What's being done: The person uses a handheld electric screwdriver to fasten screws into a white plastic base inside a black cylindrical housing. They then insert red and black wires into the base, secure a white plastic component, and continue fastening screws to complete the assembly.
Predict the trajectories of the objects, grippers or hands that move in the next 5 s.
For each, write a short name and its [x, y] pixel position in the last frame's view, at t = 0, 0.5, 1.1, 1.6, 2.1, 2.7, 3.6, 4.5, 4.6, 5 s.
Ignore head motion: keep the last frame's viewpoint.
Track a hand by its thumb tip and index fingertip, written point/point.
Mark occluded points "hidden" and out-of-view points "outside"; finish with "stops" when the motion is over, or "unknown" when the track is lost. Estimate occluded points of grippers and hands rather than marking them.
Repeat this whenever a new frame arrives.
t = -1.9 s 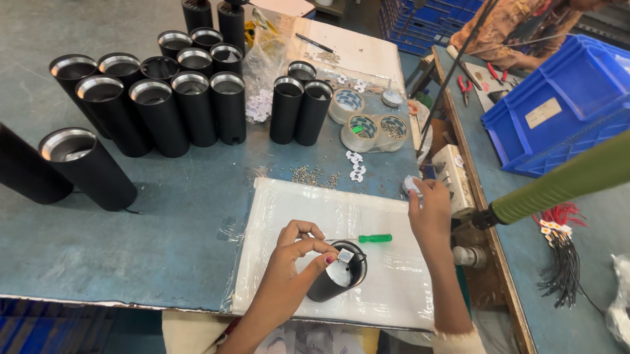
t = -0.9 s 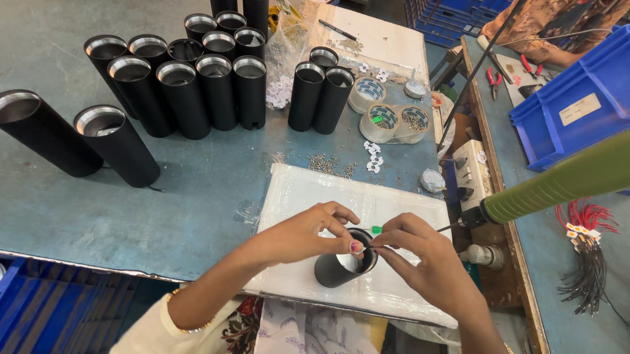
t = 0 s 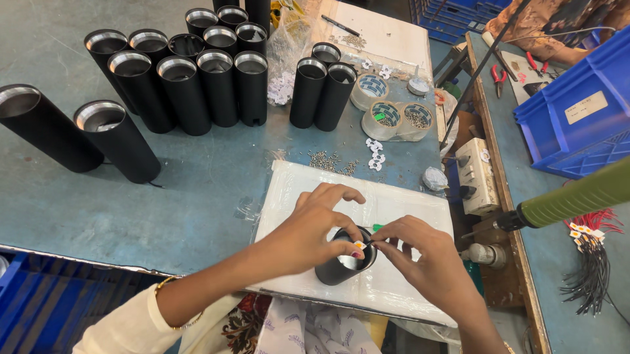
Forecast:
black cylindrical housing: [344, 260] [344, 260] [344, 260] [344, 260] [344, 260] [344, 260] [343, 263] [361, 297] [364, 297] [369, 298]
square LED chip with wires: [359, 245] [349, 241] [358, 245] [361, 245] [368, 244] hidden hidden [362, 300] [365, 300] [367, 301]
left hand: [357, 260]/[355, 248] [349, 251]/[349, 240] [338, 241]/[344, 236] [341, 241]/[350, 224] [358, 238]/[365, 223] [359, 249]/[363, 234] [348, 243]/[346, 231] [370, 331]/[375, 251] [372, 330]/[377, 253] [371, 333]/[379, 257]
right hand: [377, 249]/[376, 238] [364, 250]/[362, 245] [369, 253]/[368, 244] [374, 253]/[369, 242] [381, 250]/[373, 237] [379, 250]/[372, 238] [366, 252]/[360, 245] [401, 335]/[380, 306] stops

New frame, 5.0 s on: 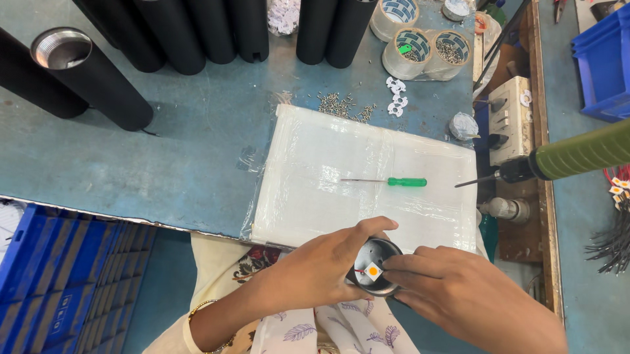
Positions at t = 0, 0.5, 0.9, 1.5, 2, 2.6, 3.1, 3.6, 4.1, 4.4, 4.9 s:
black cylindrical housing: [375, 267] [377, 269] [386, 285] [390, 285] [386, 286] [382, 284] [379, 283] [378, 280] [376, 277] stops
left hand: [375, 304]/[390, 225] [380, 310]/[389, 238] [366, 296]/[373, 261] [368, 296]/[373, 259] [369, 281]/[375, 263] [362, 293]/[365, 262] [358, 290]/[362, 259] [354, 293]/[358, 259] [348, 290]/[356, 255] [348, 281]/[357, 253] [353, 281]/[359, 251]
right hand: [403, 308]/[388, 273] [390, 314]/[385, 269] [386, 311]/[395, 287] [392, 316]/[400, 288] [392, 313]/[389, 284] [381, 312]/[388, 287] [377, 314]/[380, 283] [375, 311]/[381, 281] [366, 312]/[376, 280] [368, 309]/[383, 282] [365, 310]/[374, 278]

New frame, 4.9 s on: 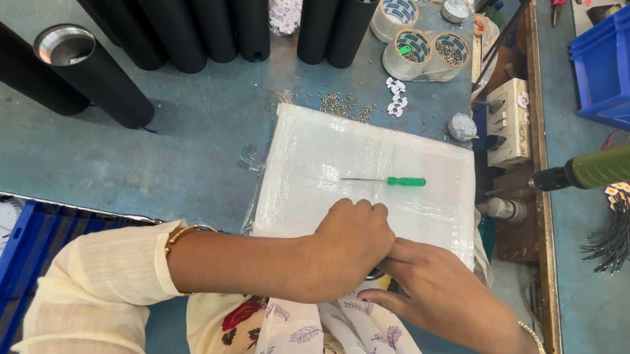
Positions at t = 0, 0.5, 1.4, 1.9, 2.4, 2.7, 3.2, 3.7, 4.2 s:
black cylindrical housing: [374, 270] [372, 270] [360, 253] [355, 251] [353, 251] [352, 252] [351, 255] [353, 256] [348, 252]
white plastic LED holder: [395, 109] [395, 109] [395, 109] [395, 109] [388, 112] [375, 118] [353, 159] [371, 180] [354, 247]
left hand: [354, 276]/[360, 246] [357, 268]/[362, 246] [350, 285]/[376, 227] [347, 283]/[369, 225] [348, 286]/[365, 224] [347, 286]/[365, 225] [346, 286]/[364, 228] [345, 285]/[363, 227] [351, 281]/[359, 220]
right hand: [366, 303]/[374, 273] [368, 297]/[373, 271] [421, 257]/[412, 232] [385, 142]/[382, 136] [393, 120]/[392, 109] [383, 122]/[386, 116] [359, 173]/[354, 151] [377, 203]/[372, 166] [358, 267]/[357, 239]

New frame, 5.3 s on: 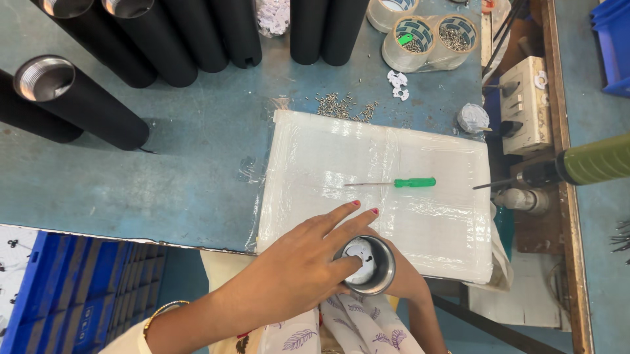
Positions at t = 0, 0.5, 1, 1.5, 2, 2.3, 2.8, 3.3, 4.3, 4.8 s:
white plastic LED holder: [359, 259] [365, 258] [364, 258] [363, 258] [363, 260] [364, 258] [361, 256] [359, 259] [357, 283] [361, 277]
left hand: [341, 293]/[349, 270] [343, 298]/[343, 273] [341, 287]/[345, 267] [338, 285]/[343, 267] [346, 311]/[344, 274] [341, 290]/[343, 267] [342, 284]/[344, 263] [345, 282]/[345, 262] [352, 281]/[336, 278] [350, 274]/[342, 263]
right hand: [350, 288]/[346, 232] [352, 289]/[347, 231] [349, 288]/[346, 228] [350, 288]/[345, 231] [353, 290]/[343, 233] [350, 291]/[342, 231] [347, 286]/[339, 233] [373, 276]/[353, 215] [341, 104]/[342, 99] [348, 104]/[348, 101]

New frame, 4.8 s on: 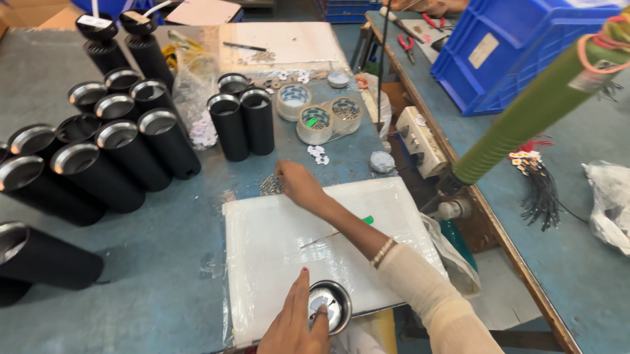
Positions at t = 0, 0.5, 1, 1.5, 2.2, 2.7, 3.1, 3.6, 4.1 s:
black cylindrical housing: [326, 308] [326, 309] [325, 307] [327, 306] [329, 303] [332, 302] [337, 301] [334, 304] [330, 300]
green electric screwdriver: [532, 113] [532, 113] [532, 113] [532, 113] [513, 121] [489, 114] [486, 122] [481, 134] [489, 147]
small metal screw: hidden [371, 221] [382, 201] [395, 197] [402, 219] [383, 217] [386, 216] [392, 215] [396, 233]
left hand: [322, 315]/[313, 308] [323, 310]/[312, 311] [321, 310]/[314, 306] [322, 308]/[305, 280] [322, 312]/[310, 313] [325, 313]/[311, 316] [325, 313]/[311, 323] [324, 321]/[312, 320] [339, 340]/[323, 301]
right hand: [279, 178]/[278, 175] [376, 225]/[370, 219] [383, 206]/[382, 203] [395, 199]/[401, 199] [402, 223]/[407, 218] [383, 221]/[391, 215] [386, 222]/[389, 206] [537, 181]/[489, 129] [552, 135]/[470, 160]

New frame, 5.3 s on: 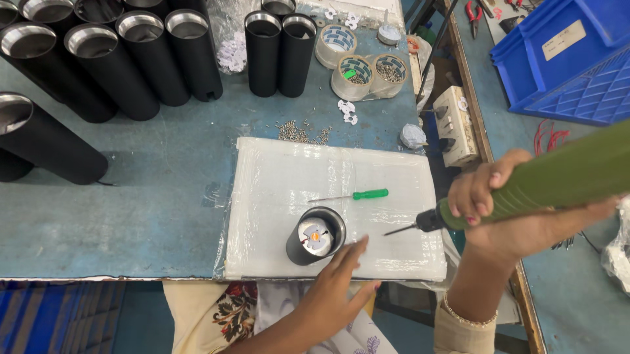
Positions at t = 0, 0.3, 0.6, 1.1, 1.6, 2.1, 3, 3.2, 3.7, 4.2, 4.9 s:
black cylindrical housing: [316, 236] [316, 236] [316, 236] [316, 236] [320, 234] [324, 232] [323, 229] [323, 230] [315, 226] [313, 227] [302, 232]
green electric screwdriver: [537, 187] [539, 221] [538, 230] [530, 250] [484, 212] [466, 202] [456, 179] [459, 181] [477, 199] [486, 195] [461, 178]
small metal screw: [385, 235] [384, 256] [374, 261] [380, 267] [329, 227] [320, 213] hidden hidden hidden hidden hidden
left hand: [379, 288]/[371, 242] [384, 268]/[385, 251] [384, 267]/[387, 258] [333, 311]/[334, 288] [317, 281]/[307, 236] [307, 257]/[292, 243] [296, 247]/[291, 236] [296, 249]/[291, 235] [315, 236]/[322, 219] [319, 239]/[324, 232] [275, 215]/[283, 204]
right hand: [628, 211]/[497, 197] outside/[520, 221] outside/[532, 228] [620, 248]/[590, 268] [551, 212]/[530, 234] [517, 169]/[494, 171] [527, 159]/[445, 154] [511, 153]/[458, 148] [533, 175]/[519, 172] [556, 168]/[540, 181] [561, 214]/[429, 181]

